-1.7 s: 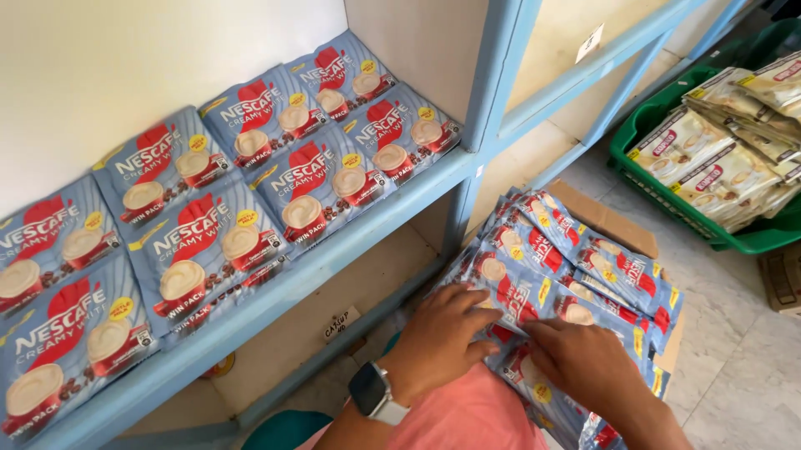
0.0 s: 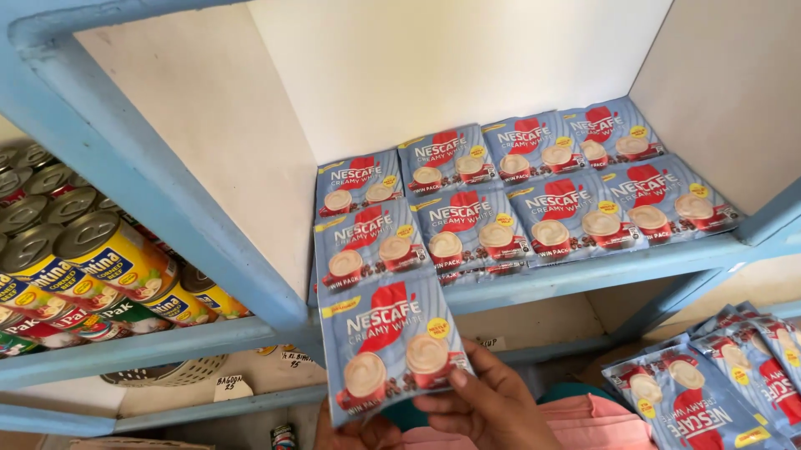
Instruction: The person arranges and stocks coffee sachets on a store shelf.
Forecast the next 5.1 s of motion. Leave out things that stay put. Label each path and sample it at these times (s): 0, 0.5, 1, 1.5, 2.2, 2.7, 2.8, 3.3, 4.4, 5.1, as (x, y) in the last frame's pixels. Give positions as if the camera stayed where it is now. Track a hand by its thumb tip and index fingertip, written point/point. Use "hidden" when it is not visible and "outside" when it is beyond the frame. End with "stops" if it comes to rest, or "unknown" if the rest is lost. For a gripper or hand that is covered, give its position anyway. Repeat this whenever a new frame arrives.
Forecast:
blue Nescafe Creamy White sachet strip: (377, 292) (364, 282) (360, 264) (360, 251) (362, 234) (362, 227) (361, 226) (372, 227) stops
blue Nescafe Creamy White sachet strip: (695, 406) (695, 406) (695, 406) (695, 406) (695, 406) (695, 406) (695, 406) (695, 406) (695, 406) outside
left hand: (381, 439)/(352, 389) (336, 430)/(338, 386) (393, 435)/(344, 381) (418, 391)/(372, 349) (406, 368)/(367, 323) (410, 368)/(368, 314) (414, 367)/(369, 314) (414, 357)/(375, 301) outside/(659, 409) (712, 417)/(707, 387)
right hand: (458, 369)/(443, 338) (436, 418)/(448, 374) (418, 349)/(399, 333) (418, 372)/(405, 345) (392, 371)/(398, 307) (397, 370)/(404, 308) (402, 366)/(411, 306) (406, 358)/(415, 296) outside/(757, 412) outside

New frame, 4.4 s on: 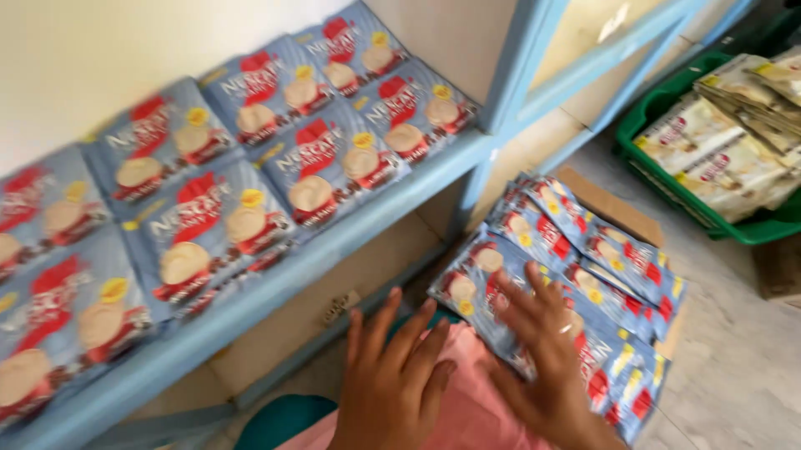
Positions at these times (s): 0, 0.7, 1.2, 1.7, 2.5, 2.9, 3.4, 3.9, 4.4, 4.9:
blue Nescafe Creamy White sachet strip: (532, 321) (543, 326) (571, 390) (554, 341) (429, 159) (437, 140) (412, 107) (406, 74) (404, 77) (391, 76)
left hand: (447, 364)/(440, 323) (488, 301)/(480, 276) (551, 384)/(538, 350) (419, 396)/(423, 353) (347, 223)/(323, 173) (425, 199)/(389, 157) (442, 202)/(432, 162) (402, 164)/(402, 133) (398, 148)/(399, 120) (431, 175)/(422, 154)
right hand: (479, 358)/(498, 296) (555, 336)/(565, 283) (581, 374)/(575, 354) (634, 286)/(622, 276) (488, 212)/(482, 208) (476, 211)/(471, 184) (473, 195)/(491, 158) (408, 231)/(418, 159) (410, 211)/(419, 134) (329, 96)/(324, 70)

